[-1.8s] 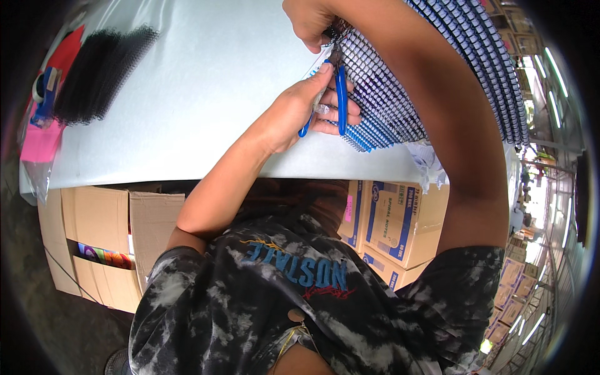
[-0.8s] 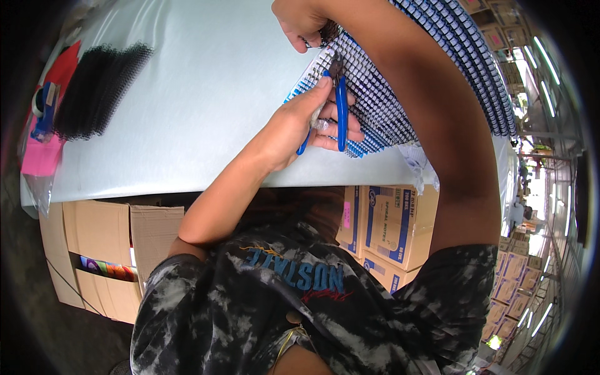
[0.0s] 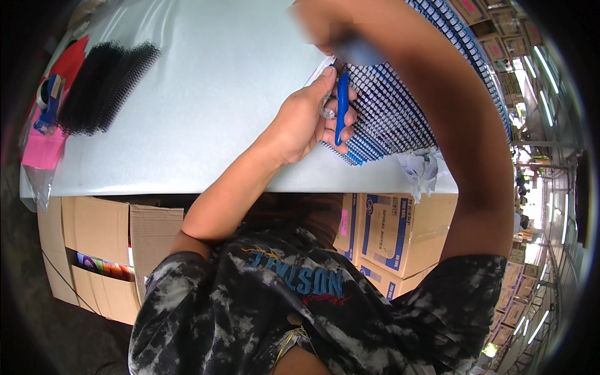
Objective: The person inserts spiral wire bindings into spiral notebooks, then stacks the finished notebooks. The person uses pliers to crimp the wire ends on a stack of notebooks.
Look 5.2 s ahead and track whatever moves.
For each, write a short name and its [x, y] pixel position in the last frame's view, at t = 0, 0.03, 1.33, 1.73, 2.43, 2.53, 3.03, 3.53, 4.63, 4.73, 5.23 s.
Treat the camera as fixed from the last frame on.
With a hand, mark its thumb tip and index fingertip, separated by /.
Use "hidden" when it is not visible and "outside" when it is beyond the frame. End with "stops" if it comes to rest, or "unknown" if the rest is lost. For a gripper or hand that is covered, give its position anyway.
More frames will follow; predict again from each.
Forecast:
blue-handled cutting pliers: [337, 98] [338, 99] [356, 88] [354, 88] [359, 89] [360, 85] [361, 93] [374, 91] [369, 79] stops
bunch of black wire offcuts: hidden hidden [360, 24] hidden hidden hidden hidden [374, 25] hidden hidden [338, 9]
small black wire coil piece: hidden hidden [317, 8] [321, 16] [304, 73] stops
left hand: [328, 68]/[357, 99] [328, 69]/[358, 100] [348, 58]/[378, 90] [350, 61]/[376, 94] [352, 61]/[379, 96] [356, 58]/[382, 92] [355, 62]/[384, 98] [368, 61]/[395, 98] [359, 43]/[394, 76] [359, 40]/[398, 79] [351, 40]/[392, 82]
right hand: [343, 44]/[341, 39] [347, 45]/[345, 40] [348, 30]/[352, 29] [352, 32]/[352, 29] [348, 45]/[347, 28] [352, 45]/[351, 29] [355, 43]/[353, 30] [358, 40]/[361, 14] [356, 14]/[359, 5] [355, 12]/[357, 3] outside

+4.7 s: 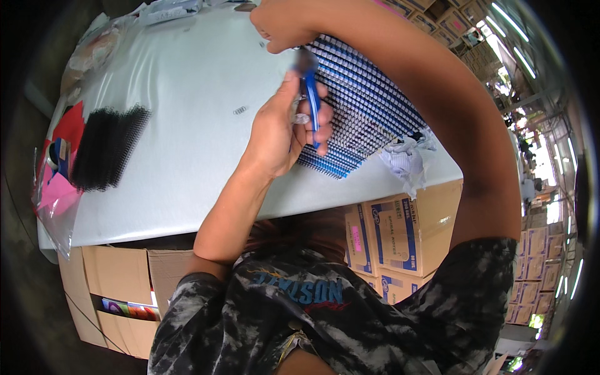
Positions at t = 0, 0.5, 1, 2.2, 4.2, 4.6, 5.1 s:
blue-handled cutting pliers: [307, 97] [303, 95] [304, 86] [307, 83] [258, 146] [243, 180] [305, 78]
bunch of black wire offcuts: hidden [277, 44] [271, 38] [263, 23] hidden hidden hidden
left hand: [285, 69]/[329, 89] [277, 72]/[324, 94] [278, 58]/[331, 74] [275, 59]/[336, 79] [231, 125]/[279, 137] [228, 167]/[256, 174] [262, 56]/[342, 73]
right hand: [284, 44]/[286, 33] [254, 38]/[250, 29] [249, 35]/[261, 24] [233, 15]/[252, 12] unknown

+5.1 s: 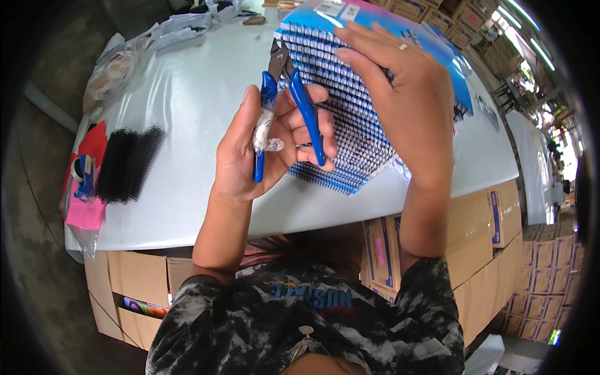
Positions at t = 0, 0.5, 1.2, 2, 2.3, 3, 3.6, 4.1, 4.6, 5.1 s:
blue-handled cutting pliers: [284, 103] [279, 76] [281, 90] [284, 82] [276, 113] [281, 92] [273, 126] [282, 107] [281, 114] [282, 137]
left hand: [239, 87]/[323, 92] [291, 82]/[291, 87] [283, 96]/[295, 98] [287, 90]/[302, 102] [246, 86]/[317, 102] [290, 100]/[285, 99] [248, 107]/[303, 118] [283, 113]/[296, 116] [280, 121]/[288, 115] [263, 119]/[308, 128]
right hand: [351, 55]/[346, 35] [353, 53]/[356, 38] [350, 56]/[353, 29] [353, 68]/[360, 35] [349, 71]/[356, 31] [345, 77]/[355, 31] [349, 92]/[349, 31] [354, 94]/[357, 31] [370, 102]/[373, 34] [362, 104]/[352, 30]

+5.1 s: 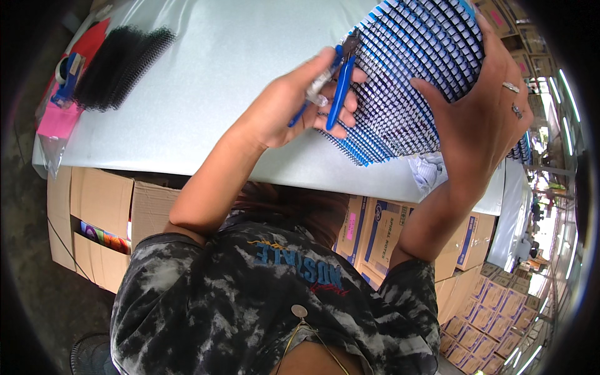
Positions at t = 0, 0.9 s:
blue-handled cutting pliers: [334, 77] [321, 83]
left hand: [326, 47]/[364, 81] [318, 53]/[352, 88]

